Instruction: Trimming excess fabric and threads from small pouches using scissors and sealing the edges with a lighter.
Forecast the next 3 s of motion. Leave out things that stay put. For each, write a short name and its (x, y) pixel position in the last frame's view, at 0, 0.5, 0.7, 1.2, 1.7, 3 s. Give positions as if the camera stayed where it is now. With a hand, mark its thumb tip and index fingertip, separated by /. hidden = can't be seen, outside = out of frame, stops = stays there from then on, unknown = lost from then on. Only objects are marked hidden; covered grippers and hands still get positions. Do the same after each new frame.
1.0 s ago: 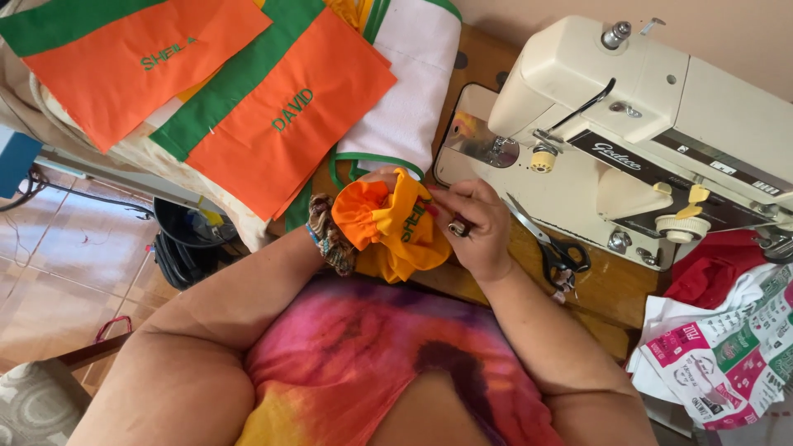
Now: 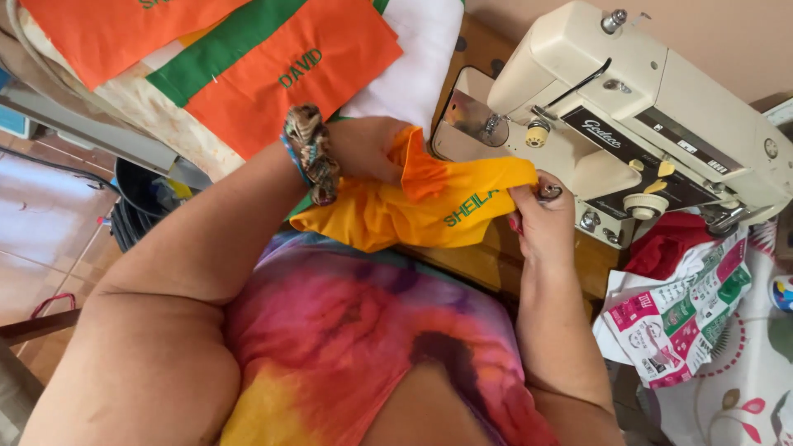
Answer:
yellow fabric pouch embroidered SHEILA: (421, 202) (419, 201) (415, 199) (407, 209) (138, 10) outside
small purple lighter: (548, 192) (543, 209) (556, 211) (560, 201) (554, 205) (486, 218)
left hand: (413, 192)/(421, 169) (429, 113)/(407, 116) (432, 119)/(406, 116) (416, 133)/(399, 137) outside outside
right hand: (509, 178)/(514, 177) (513, 203)/(523, 207) (525, 204)/(526, 204) (539, 200)/(552, 195) (534, 196)/(542, 198) (472, 221)/(480, 213)

